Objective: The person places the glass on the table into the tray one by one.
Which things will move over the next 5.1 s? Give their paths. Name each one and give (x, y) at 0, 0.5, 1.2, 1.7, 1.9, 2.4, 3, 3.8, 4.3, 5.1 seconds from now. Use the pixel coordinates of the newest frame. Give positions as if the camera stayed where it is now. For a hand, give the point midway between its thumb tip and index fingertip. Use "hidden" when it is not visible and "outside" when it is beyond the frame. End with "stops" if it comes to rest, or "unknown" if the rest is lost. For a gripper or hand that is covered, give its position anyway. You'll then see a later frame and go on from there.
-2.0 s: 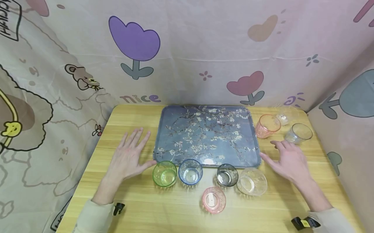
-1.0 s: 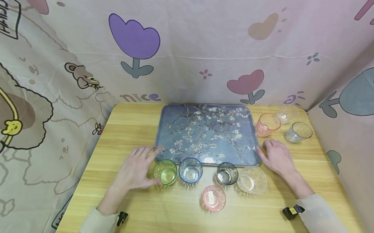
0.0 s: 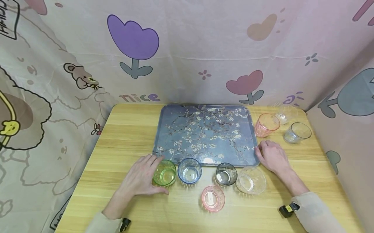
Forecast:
green glass cup: (165, 174) (165, 174) (165, 173) (164, 174) (163, 172) (159, 166) (161, 149) (167, 130) (170, 120) (173, 110)
left hand: (162, 176) (162, 176) (161, 176) (160, 176) (159, 175) (155, 167) (156, 150) (164, 130) (167, 120) (169, 108)

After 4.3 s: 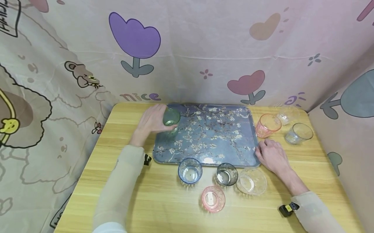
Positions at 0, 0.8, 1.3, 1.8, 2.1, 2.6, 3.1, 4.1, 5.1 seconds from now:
green glass cup: (171, 119) (174, 110) (176, 109) stops
left hand: (167, 119) (170, 108) (172, 107) (174, 106) (174, 106) (175, 102) (173, 103) (179, 148) (184, 172)

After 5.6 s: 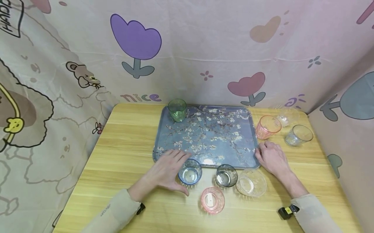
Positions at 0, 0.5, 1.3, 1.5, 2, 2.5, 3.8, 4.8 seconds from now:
blue glass cup: (190, 173) (190, 173) (190, 173) (190, 173) (190, 174) (190, 172) (191, 152) (197, 132)
left hand: (186, 176) (188, 175) (189, 173) (189, 174) (189, 175) (188, 173) (189, 153) (195, 133)

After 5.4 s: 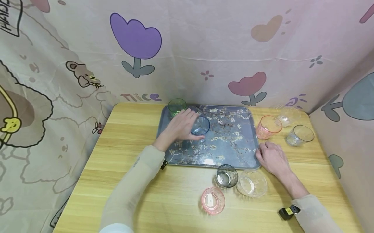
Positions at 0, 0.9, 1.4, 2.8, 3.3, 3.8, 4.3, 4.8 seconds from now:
blue glass cup: (200, 126) (203, 115) (204, 112) stops
left hand: (198, 126) (200, 116) (200, 112) (197, 107) (198, 108) (200, 106) (201, 108) (204, 120)

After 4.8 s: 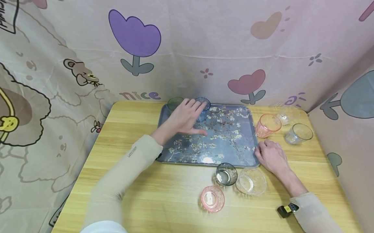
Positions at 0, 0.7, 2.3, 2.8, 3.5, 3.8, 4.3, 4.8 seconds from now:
small pink glass cup: (212, 199) (212, 199) (212, 199) (212, 199) (214, 201) (213, 201) (212, 199) (206, 191)
left hand: (203, 119) (202, 150) (210, 203) (211, 208) (211, 208) (211, 207) (210, 203) (203, 197)

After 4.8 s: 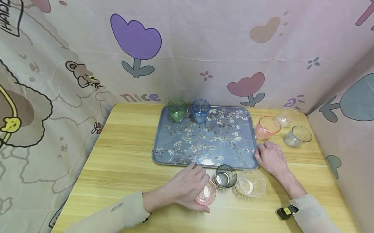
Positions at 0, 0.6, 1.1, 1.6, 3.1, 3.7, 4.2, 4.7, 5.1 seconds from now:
small pink glass cup: (206, 193) (195, 175) (186, 156) (179, 144) (174, 132) (175, 132) (175, 132) hidden hidden
left hand: (203, 198) (194, 179) (184, 159) (177, 147) (172, 133) (172, 133) (174, 130) (184, 134) (193, 146)

